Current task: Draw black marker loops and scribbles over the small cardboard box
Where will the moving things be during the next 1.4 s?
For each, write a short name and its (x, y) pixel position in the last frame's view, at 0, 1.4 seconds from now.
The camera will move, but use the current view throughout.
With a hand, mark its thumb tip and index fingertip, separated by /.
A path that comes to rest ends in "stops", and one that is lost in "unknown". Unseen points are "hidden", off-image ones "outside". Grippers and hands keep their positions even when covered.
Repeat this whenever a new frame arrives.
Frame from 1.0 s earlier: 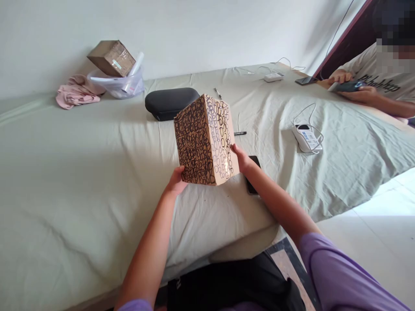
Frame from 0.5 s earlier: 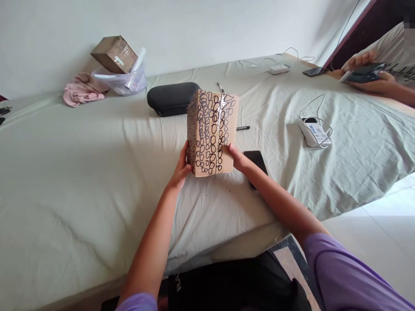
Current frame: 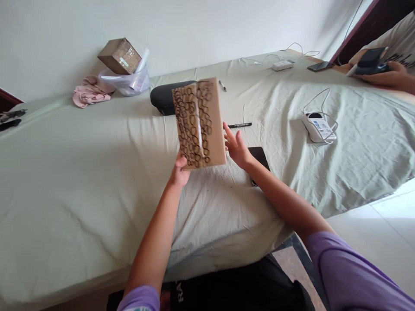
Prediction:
small cardboard box with black scribbles: (199, 124) (191, 134)
left hand: (185, 157)/(193, 140) (187, 158)/(178, 138)

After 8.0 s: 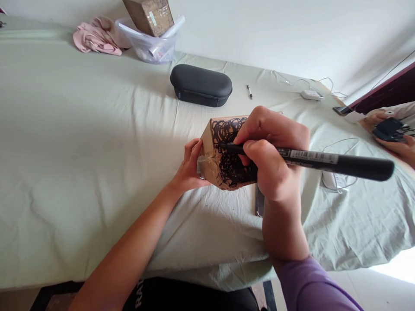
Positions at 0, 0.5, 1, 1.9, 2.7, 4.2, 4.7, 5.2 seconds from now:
small cardboard box with black scribbles: (228, 154) (236, 142) (211, 134) (215, 135) (214, 137) (218, 144) (221, 147) (227, 136)
black marker pen: (311, 160) (401, 135) (277, 146) (253, 145) (268, 138) hidden hidden hidden
black marker cap: hidden hidden (249, 141) (249, 141) (266, 153) hidden hidden hidden
left hand: (214, 182)/(204, 145) (214, 178)/(198, 139) (215, 173)/(197, 141) (214, 172)/(195, 143) (213, 171)/(194, 137) unknown
right hand: (239, 143)/(241, 154) (385, 85)/(361, 118) (286, 147)/(270, 136) (255, 150)/(247, 140) (279, 128)/(265, 136) (242, 135)/(231, 129) (240, 118)/(233, 140) (251, 118)/(239, 128)

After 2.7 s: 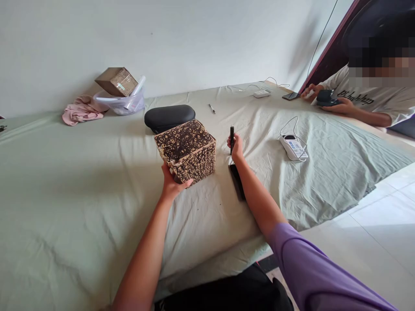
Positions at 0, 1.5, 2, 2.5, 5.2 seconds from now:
small cardboard box with black scribbles: (187, 154) (189, 158) (194, 159) (191, 150) (183, 151)
right hand: (235, 130)/(229, 139) (199, 147)/(196, 144) (198, 135)/(202, 151) (204, 132)/(201, 142) unknown

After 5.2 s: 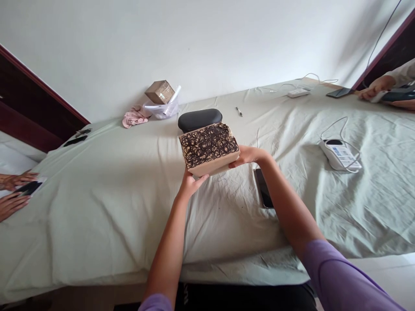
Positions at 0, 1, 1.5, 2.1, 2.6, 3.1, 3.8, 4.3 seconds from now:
small cardboard box with black scribbles: (209, 151) (204, 153) (204, 153) (199, 151) (212, 161) (209, 153) stops
left hand: (208, 174)/(199, 162) (212, 179)/(186, 151) (211, 183)/(191, 155) (205, 174)/(185, 157) (198, 179)/(184, 154) (190, 171)/(190, 154) (197, 165)/(185, 145) (195, 157)/(191, 141)

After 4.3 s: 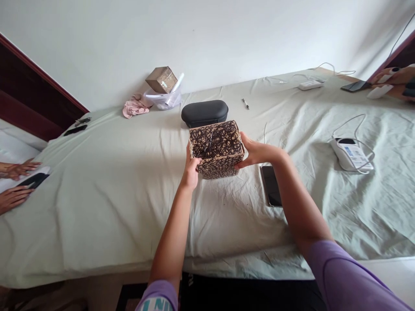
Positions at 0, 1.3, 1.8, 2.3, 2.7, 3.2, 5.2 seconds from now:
small cardboard box with black scribbles: (217, 149) (228, 143) (227, 144) (225, 144) (229, 145) (232, 146) (226, 143)
black marker pen: (273, 159) (273, 159) (259, 147) (258, 145) (281, 151) (311, 119) (300, 128)
left hand: (203, 154)/(197, 136) (224, 161)/(219, 149) unknown
right hand: (236, 170)/(228, 131) (252, 136)/(249, 120) (259, 151)/(256, 150) (256, 146)/(255, 144) (269, 149)/(263, 139) (317, 98)/(284, 115) (291, 135)/(295, 121)

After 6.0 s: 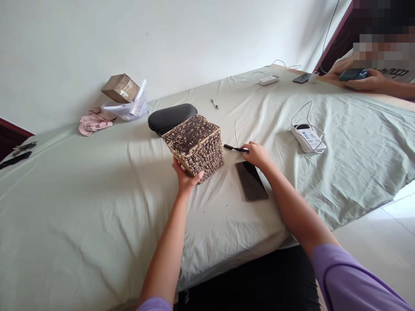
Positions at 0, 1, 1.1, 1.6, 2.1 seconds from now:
black marker pen: (241, 150) (232, 149) (232, 150) (229, 130) (240, 140)
black marker cap: (228, 147) (227, 147) (227, 149) (233, 150) (239, 152)
right hand: (247, 153)/(241, 149) (238, 153)/(229, 147) (233, 153)/(228, 145) (227, 130)/(224, 135) (237, 120)/(238, 130)

